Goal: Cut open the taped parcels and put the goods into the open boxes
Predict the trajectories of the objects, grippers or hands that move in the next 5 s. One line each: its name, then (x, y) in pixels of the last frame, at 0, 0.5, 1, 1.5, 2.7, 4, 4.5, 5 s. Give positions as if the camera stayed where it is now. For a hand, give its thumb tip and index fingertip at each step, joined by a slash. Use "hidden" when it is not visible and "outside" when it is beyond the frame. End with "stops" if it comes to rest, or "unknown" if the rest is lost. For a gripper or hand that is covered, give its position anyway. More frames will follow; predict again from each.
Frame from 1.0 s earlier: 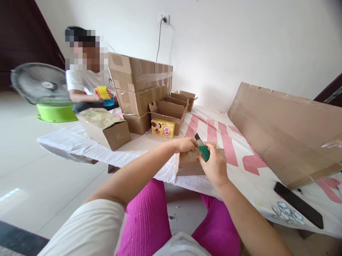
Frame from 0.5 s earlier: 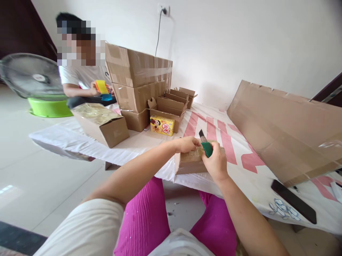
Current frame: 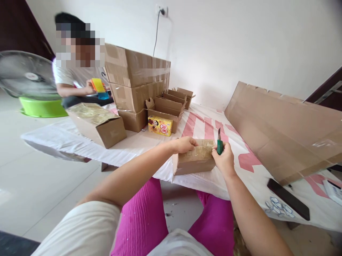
green utility knife: (220, 145) (226, 155) (214, 171) (212, 163) (212, 172) (206, 153) (218, 144) (230, 157)
left hand: (193, 151)/(199, 151) (193, 151)/(199, 150) (197, 155)/(199, 150) stops
right hand: (213, 149)/(217, 145) (217, 157)/(221, 153) (219, 178)/(216, 174) (215, 172)/(214, 167) (219, 179)/(216, 177) (208, 156)/(208, 152) (217, 150)/(219, 145) (223, 160)/(223, 159)

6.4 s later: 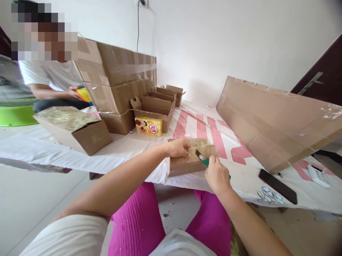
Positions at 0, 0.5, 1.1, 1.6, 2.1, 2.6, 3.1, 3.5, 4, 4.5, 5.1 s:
green utility knife: (205, 161) (208, 167) (215, 156) (212, 151) (213, 160) (212, 158) (210, 169) (220, 155) (213, 139) (236, 147) (234, 172)
left hand: (189, 157)/(192, 155) (189, 155)/(191, 154) (188, 157)/(191, 155) (188, 156)/(189, 154) (188, 156)/(193, 152) (189, 157)/(195, 151) (189, 156)/(195, 153) (188, 156)/(193, 149) (189, 156)/(195, 149) (187, 156)/(192, 148) (190, 175)/(193, 170)
right hand: (212, 165)/(210, 163) (214, 171)/(211, 170) (212, 160)/(210, 156) (204, 152)/(206, 149) (208, 161)/(214, 163) (207, 159)/(214, 160) (210, 153)/(205, 163) (209, 155)/(213, 150) (209, 142)/(211, 142) (229, 145)/(230, 142) (229, 166)/(230, 164)

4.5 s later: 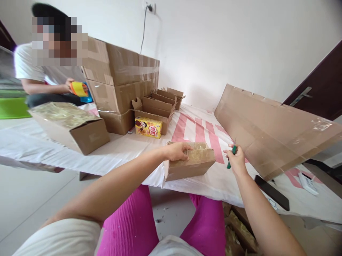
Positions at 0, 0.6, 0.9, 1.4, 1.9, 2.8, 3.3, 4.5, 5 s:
green utility knife: (233, 153) (232, 177) (228, 197) (205, 223) (214, 202) (226, 174) stops
left hand: (187, 160)/(192, 151) (190, 179)/(192, 174) (193, 194)/(194, 185) (192, 211)/(196, 211) (184, 219)/(186, 215) (188, 210)/(191, 207) (191, 219)/(190, 212) (197, 223)/(195, 220) (184, 231)/(186, 227)
right hand: (227, 150)/(229, 147) (227, 171)/(228, 169) (221, 188)/(222, 188) (197, 211)/(194, 212) unknown

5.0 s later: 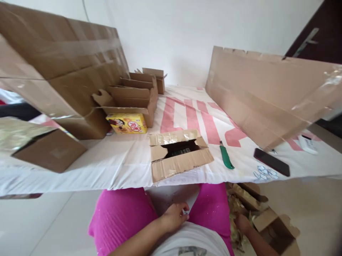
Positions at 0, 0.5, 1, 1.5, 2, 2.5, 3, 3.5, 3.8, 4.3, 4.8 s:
small taped cardboard parcel: (179, 154) (177, 151) (173, 153) (180, 154) (177, 152) (175, 150) (109, 132) (117, 106) stops
small green and white carton: (181, 151) (181, 151) (181, 151) (181, 151) (181, 151) (177, 150) (166, 137) (179, 157) (188, 130) (179, 147) (111, 158)
left hand: (188, 218)/(190, 213) (173, 159)/(171, 161) (158, 157)/(151, 153) (158, 157)/(158, 150) (154, 172)/(155, 134) (150, 168)/(151, 134) (76, 149)/(75, 128) (168, 166)/(169, 152) (179, 136)/(177, 125) (175, 157)/(172, 145) (106, 170)/(102, 155)
right hand: (234, 219)/(233, 221) (231, 200)/(227, 204) (161, 155)/(161, 151) (182, 145)/(180, 129) (178, 155)/(173, 147) (177, 152)/(175, 147) (169, 148)/(173, 133) (182, 163)/(188, 151) (191, 135)/(198, 124) (182, 151)/(186, 139) (166, 159)/(164, 155)

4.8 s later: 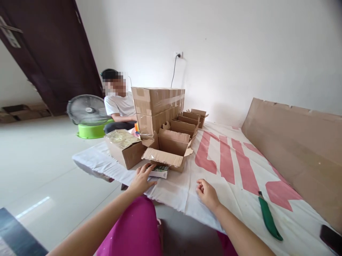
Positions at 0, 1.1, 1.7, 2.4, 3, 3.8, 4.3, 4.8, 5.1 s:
green utility knife: (268, 217) (268, 217) (268, 217) (268, 217) (268, 217) (227, 162) (199, 154) stops
small green and white carton: (159, 171) (177, 157) (181, 149) stops
small taped cardboard parcel: (126, 148) (126, 148) (126, 148) (146, 159) (205, 173) (207, 176) stops
left hand: (153, 179)/(155, 166) (174, 162)/(174, 152) (181, 154)/(174, 143) (146, 170)/(150, 160) (181, 165)/(183, 160) (186, 167)/(184, 165) (186, 167)/(184, 166) (185, 163)/(185, 167) (184, 163)/(185, 167)
right hand: (198, 188)/(197, 183) (197, 189)/(195, 189) (197, 187)/(196, 190) (197, 188)/(197, 188) (232, 184)/(224, 184) (231, 166)/(231, 159) (202, 157)/(197, 153) stops

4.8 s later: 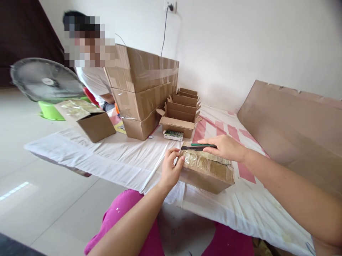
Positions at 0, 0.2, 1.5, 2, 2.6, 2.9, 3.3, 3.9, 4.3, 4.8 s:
green utility knife: (202, 146) (200, 148) (266, 185) (251, 213) stops
small taped cardboard parcel: (206, 170) (206, 170) (219, 179) (220, 178) (215, 178) (221, 179) (221, 175) (219, 173) (218, 184) (216, 187)
left hand: (182, 156)/(181, 160) (181, 156)/(182, 160) (192, 176)/(196, 182) (182, 157)/(182, 159) (201, 184)/(206, 179) (194, 189)/(205, 188) (192, 188)/(203, 187) (192, 189)/(203, 187) (195, 180)/(201, 174) (198, 184)/(200, 172)
right hand: (203, 149)/(196, 143) (204, 150)/(196, 144) (269, 189)/(264, 180) (256, 193)/(253, 186) (220, 193)/(219, 177) (244, 176)/(240, 164) (246, 163)/(248, 167) (231, 177)/(232, 157) (231, 179)/(232, 161) (230, 181)/(231, 161)

